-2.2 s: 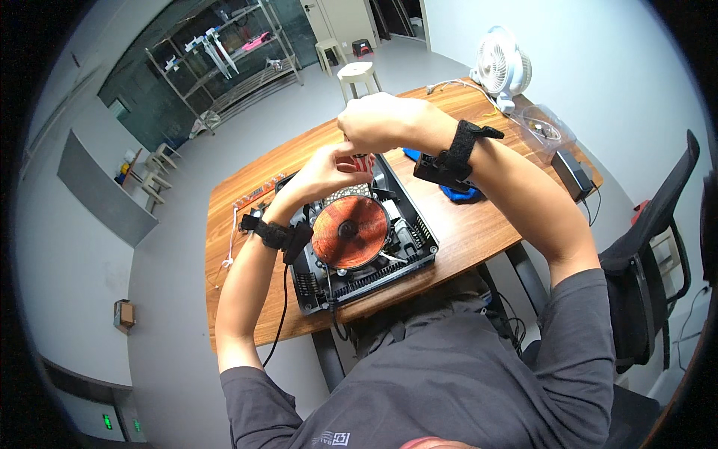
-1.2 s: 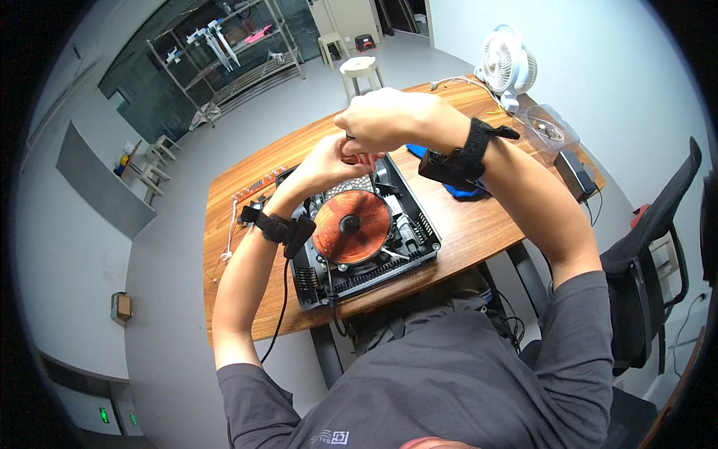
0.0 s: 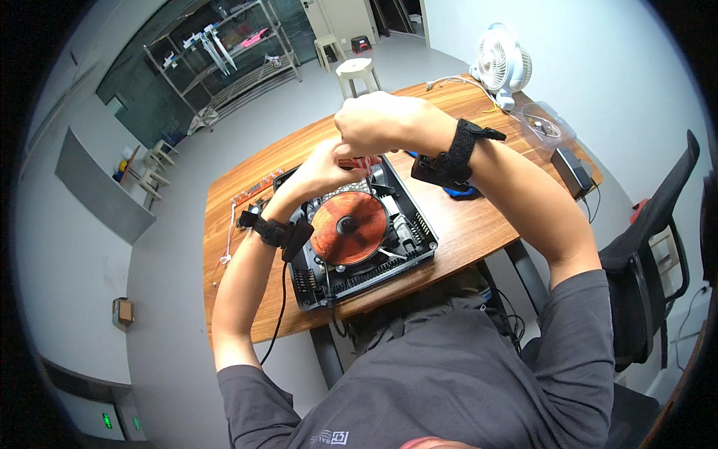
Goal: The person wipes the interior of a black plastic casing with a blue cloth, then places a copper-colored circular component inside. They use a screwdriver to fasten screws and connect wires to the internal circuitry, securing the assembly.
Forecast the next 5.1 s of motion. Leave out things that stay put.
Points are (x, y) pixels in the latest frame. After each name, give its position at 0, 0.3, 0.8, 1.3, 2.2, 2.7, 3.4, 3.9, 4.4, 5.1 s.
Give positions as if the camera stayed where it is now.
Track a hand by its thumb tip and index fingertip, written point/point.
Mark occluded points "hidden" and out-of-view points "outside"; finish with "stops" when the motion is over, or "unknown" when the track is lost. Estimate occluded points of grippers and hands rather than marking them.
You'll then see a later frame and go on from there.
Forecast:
red and white handled screwdriver: (362, 162) (365, 164) (361, 161) (363, 159) (401, 129) (396, 128) (404, 119) (381, 145) (384, 166) (393, 175)
left hand: (366, 176)/(369, 155) (369, 174)/(367, 160) (364, 172)/(362, 157) (364, 175)/(364, 163) (358, 201)/(364, 191) (354, 197)/(366, 189) (262, 218)/(265, 212) (246, 235)/(245, 231) (238, 232)/(237, 226) (261, 219)/(263, 202)
right hand: (349, 154)/(363, 140) (350, 152)/(365, 134) (338, 152)/(362, 134) (338, 152)/(362, 133) (381, 114)/(404, 104) (378, 113)/(401, 101) (433, 108)/(441, 102) (424, 130)/(431, 121) (428, 160)/(438, 150) (426, 180)/(443, 174)

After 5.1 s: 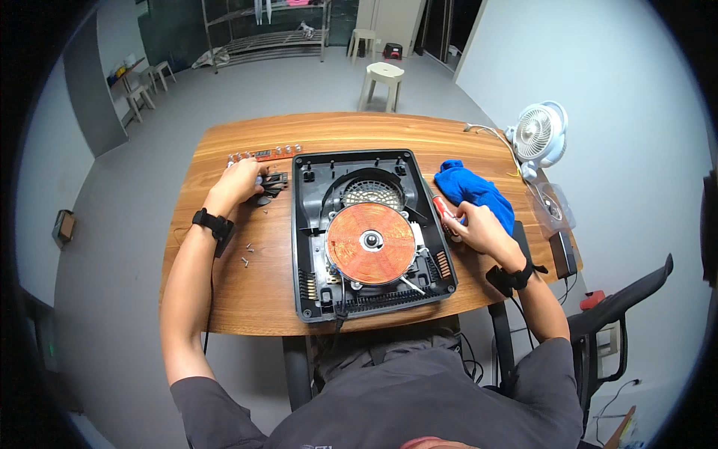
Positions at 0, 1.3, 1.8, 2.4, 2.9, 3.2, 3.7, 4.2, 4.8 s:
black cooling fan: (265, 185) (302, 109) (388, 96) (365, 23) (351, 54) (371, 85) (398, 101) (402, 116) (412, 119)
blue cloth: (476, 193) (467, 202) (462, 128) (392, 101) (387, 123) (397, 133) (423, 129) (440, 160) (432, 153)
left hand: (257, 189)/(266, 172) (282, 117)/(290, 89) (366, 104)/(368, 79) (356, 64)/(357, 43) (354, 89)/(356, 71) (366, 110)/(370, 91) (378, 117)/(372, 84) (383, 126)/(383, 93) (391, 132)/(372, 82)
right hand: (448, 219)/(462, 218) (467, 185)/(472, 166) (462, 92)/(468, 77) (385, 63)/(380, 34) (369, 53)/(361, 48) (381, 63)/(381, 51) (438, 68)/(423, 58) (431, 101)/(416, 81) (419, 100)/(426, 83)

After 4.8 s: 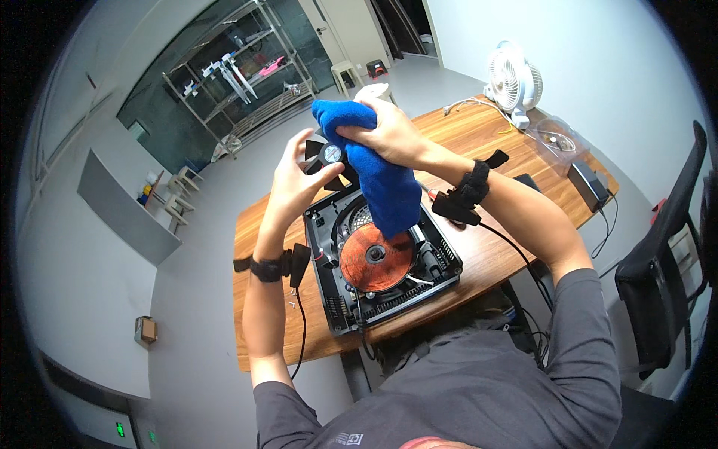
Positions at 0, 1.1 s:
black cooling fan: (332, 155) (315, 142)
blue cloth: (375, 166) (358, 162)
left hand: (341, 166)/(311, 136) (324, 150)/(306, 146)
right hand: (340, 133)/(345, 114) (332, 135)/(331, 108)

